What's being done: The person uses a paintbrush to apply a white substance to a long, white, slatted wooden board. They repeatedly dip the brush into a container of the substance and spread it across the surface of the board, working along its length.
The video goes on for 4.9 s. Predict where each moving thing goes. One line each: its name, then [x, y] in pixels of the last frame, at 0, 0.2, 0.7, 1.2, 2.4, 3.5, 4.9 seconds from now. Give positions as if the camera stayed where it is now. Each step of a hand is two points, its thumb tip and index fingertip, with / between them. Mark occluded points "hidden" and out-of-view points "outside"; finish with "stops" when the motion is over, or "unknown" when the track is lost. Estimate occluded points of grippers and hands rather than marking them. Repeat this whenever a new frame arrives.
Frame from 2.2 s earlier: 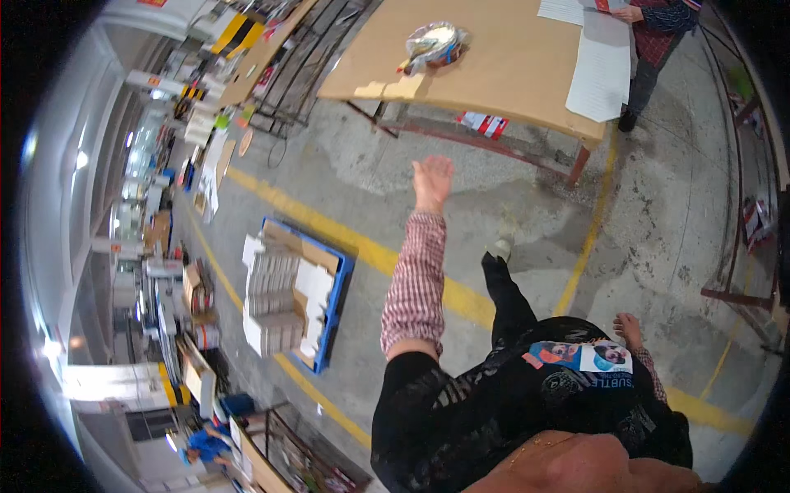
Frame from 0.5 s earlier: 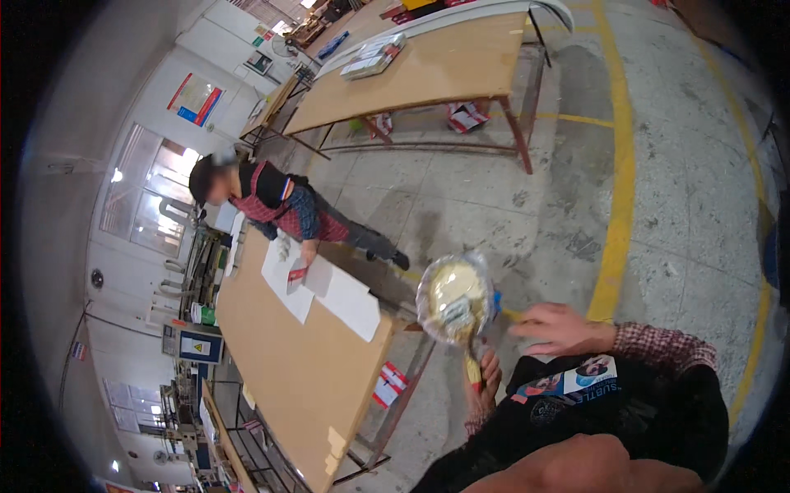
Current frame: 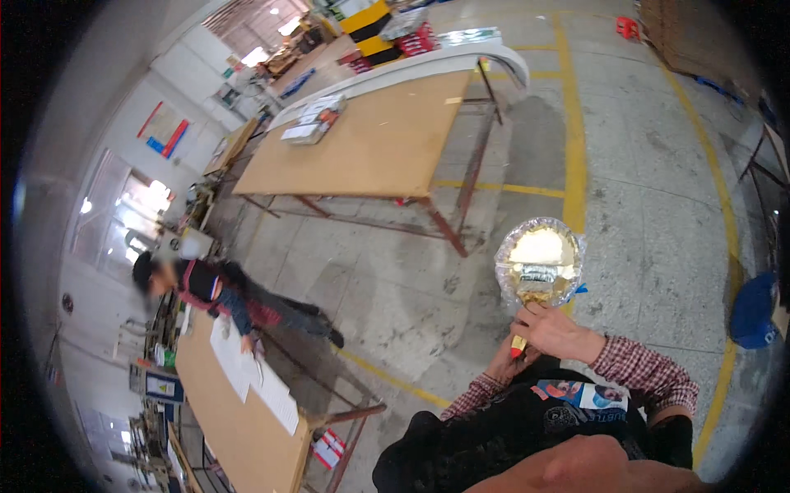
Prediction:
plastic-lined glue pot with handle: [541, 264] [583, 181] [604, 76] [576, 32] [501, 4] [407, 22] [295, 76]
paintbrush with red-tipped handle: [530, 306] [579, 187] [612, 39] [576, 15] outside [400, 9] [320, 60]
left hand: [518, 325]/[532, 325] [571, 253]/[576, 263] [598, 123]/[607, 132] [579, 65]/[584, 72] [512, 21]/[517, 22] [421, 32]/[426, 30] [305, 82]/[306, 82]
right hand: [529, 340]/[518, 324] [578, 249]/[571, 236] [613, 59]/[614, 61] [579, 31]/[581, 32] [497, 1]/[499, 5] [399, 22]/[401, 25] [326, 57]/[325, 59]

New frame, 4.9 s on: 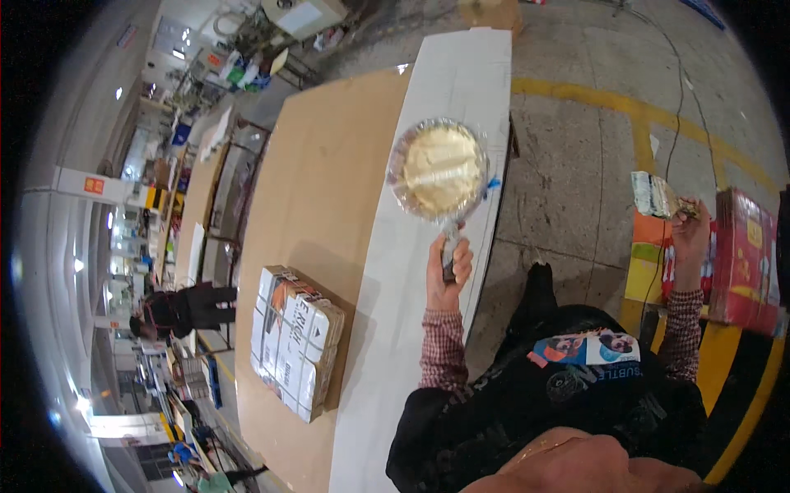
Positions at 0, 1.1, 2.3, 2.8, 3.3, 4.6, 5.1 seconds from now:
plastic-lined glue pot with handle: [439, 170] [344, 165] stops
paintbrush with red-tipped handle: [667, 201] [554, 137] [525, 131] [522, 130] [524, 132] [519, 173] [525, 198]
left hand: [440, 230]/[461, 221] [349, 186]/[365, 176] [448, 145]/[442, 144] [447, 146]/[440, 143] [444, 146]/[439, 145] [431, 192]/[424, 192] [514, 334]/[506, 333]
right hand: [700, 201]/[689, 200] [554, 131]/[553, 134] [519, 126]/[522, 129] [515, 125]/[519, 127] [518, 126]/[521, 129] [516, 170]/[515, 174] [525, 190]/[522, 195]

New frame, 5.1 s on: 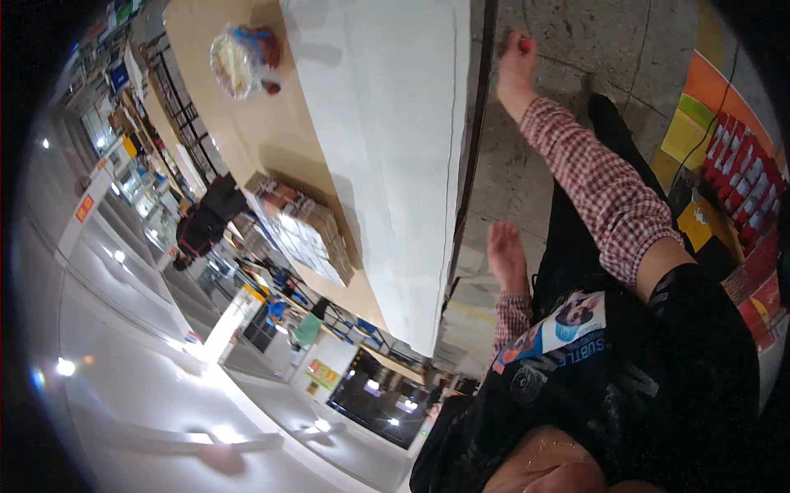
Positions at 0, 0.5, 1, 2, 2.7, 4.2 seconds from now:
plastic-lined glue pot with handle: [243, 60] [243, 60] [243, 60] [243, 60] [243, 60] outside
paintbrush with red-tipped handle: [515, 42] [568, 54] [601, 47] [618, 58] [668, 26] outside
left hand: [498, 233]/[492, 220] [480, 196]/[475, 172] [509, 192]/[508, 173] [496, 229]/[502, 218] [279, 96]/[301, 82] outside
right hand: [513, 31]/[510, 35] [567, 47]/[567, 43] [605, 44]/[604, 31] [634, 56]/[629, 43] [714, 44]/[698, 31] unknown

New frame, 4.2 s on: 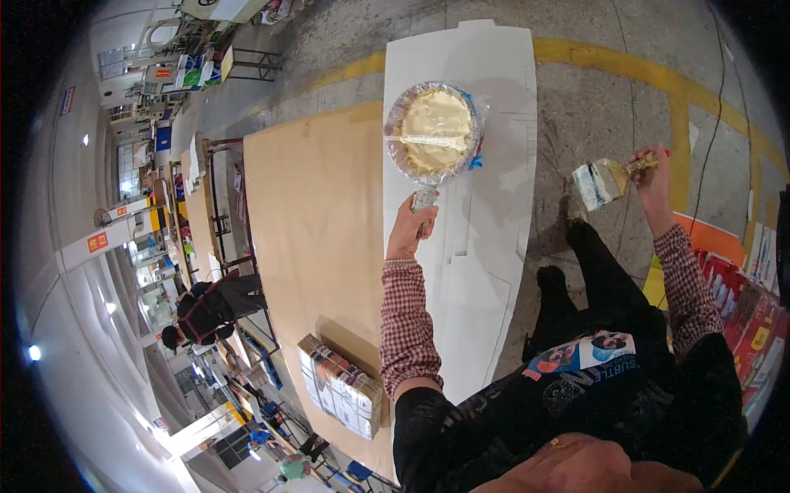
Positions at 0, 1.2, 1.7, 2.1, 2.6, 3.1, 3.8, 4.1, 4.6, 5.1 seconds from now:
paintbrush with red-tipped handle: [614, 176] [601, 165] [587, 162] [572, 166] [567, 175] [569, 163] [570, 163] [570, 152] [568, 138] [569, 129]
left hand: [435, 209]/[435, 195] [520, 203]/[490, 178] [522, 207]/[497, 184] [510, 205]/[500, 189] stops
right hand: [657, 143]/[644, 152] [635, 136]/[621, 153] [599, 150]/[597, 159] [584, 153]/[581, 165] [579, 163]/[578, 174] [580, 155]/[579, 166] [578, 145]/[579, 159] [577, 136]/[575, 145] [578, 121]/[577, 132] [578, 113]/[581, 124]

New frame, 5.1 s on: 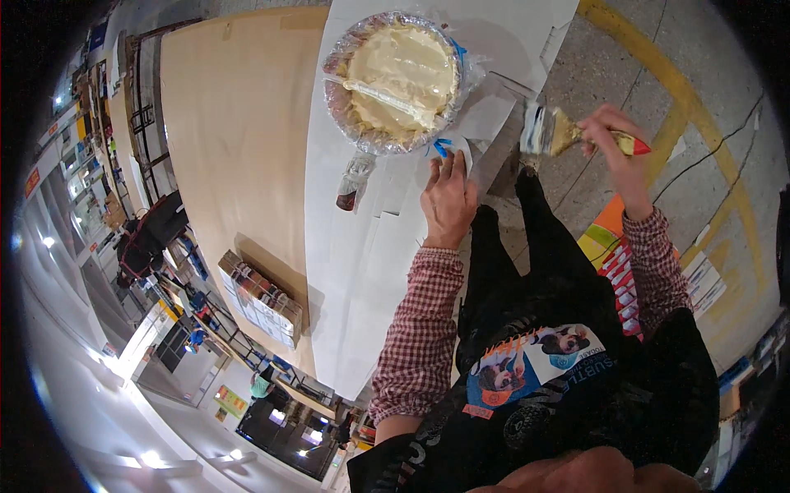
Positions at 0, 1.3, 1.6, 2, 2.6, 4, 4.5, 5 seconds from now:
paintbrush with red-tipped handle: [573, 134] [573, 151] [559, 169] [565, 203] [549, 202] [521, 247] [504, 241] [508, 260]
left hand: [466, 178]/[456, 151] [467, 174]/[459, 149] [469, 171]/[461, 147] [495, 177]/[462, 145] [450, 234]/[426, 205] [453, 247]/[418, 228] [429, 261]/[413, 234] [443, 253]/[415, 229]
right hand: [596, 125]/[591, 135] [590, 153]/[582, 151] [571, 173]/[567, 172] [583, 212]/[578, 210] [565, 210]/[559, 208] [532, 255]/[529, 254] [512, 249]/[510, 245] [516, 267]/[512, 263]

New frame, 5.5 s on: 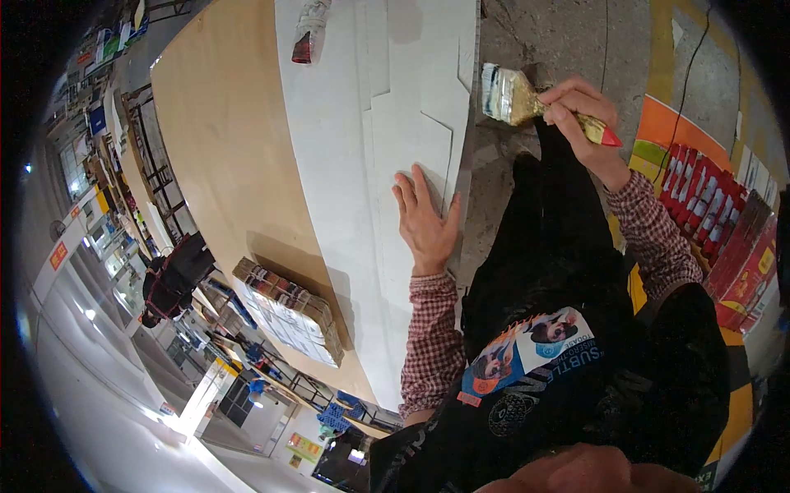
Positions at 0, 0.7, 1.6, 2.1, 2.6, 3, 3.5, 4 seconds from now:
paintbrush with red-tipped handle: [537, 105] [528, 143] [519, 152] [528, 192] [527, 201] [519, 209] [525, 246] [502, 242]
left hand: [455, 196]/[412, 167] [452, 194]/[410, 165] [444, 226]/[412, 203] [460, 220]/[413, 200] [450, 252]/[410, 229] [447, 252]/[412, 229] [465, 252]/[416, 241] [443, 276]/[412, 253]
right hand: [552, 109]/[547, 109] [537, 142]/[535, 145] [529, 161]/[525, 159] [539, 198]/[535, 195] [535, 209]/[530, 203] [525, 214]/[521, 209] [534, 251]/[531, 248] [509, 247]/[505, 243]

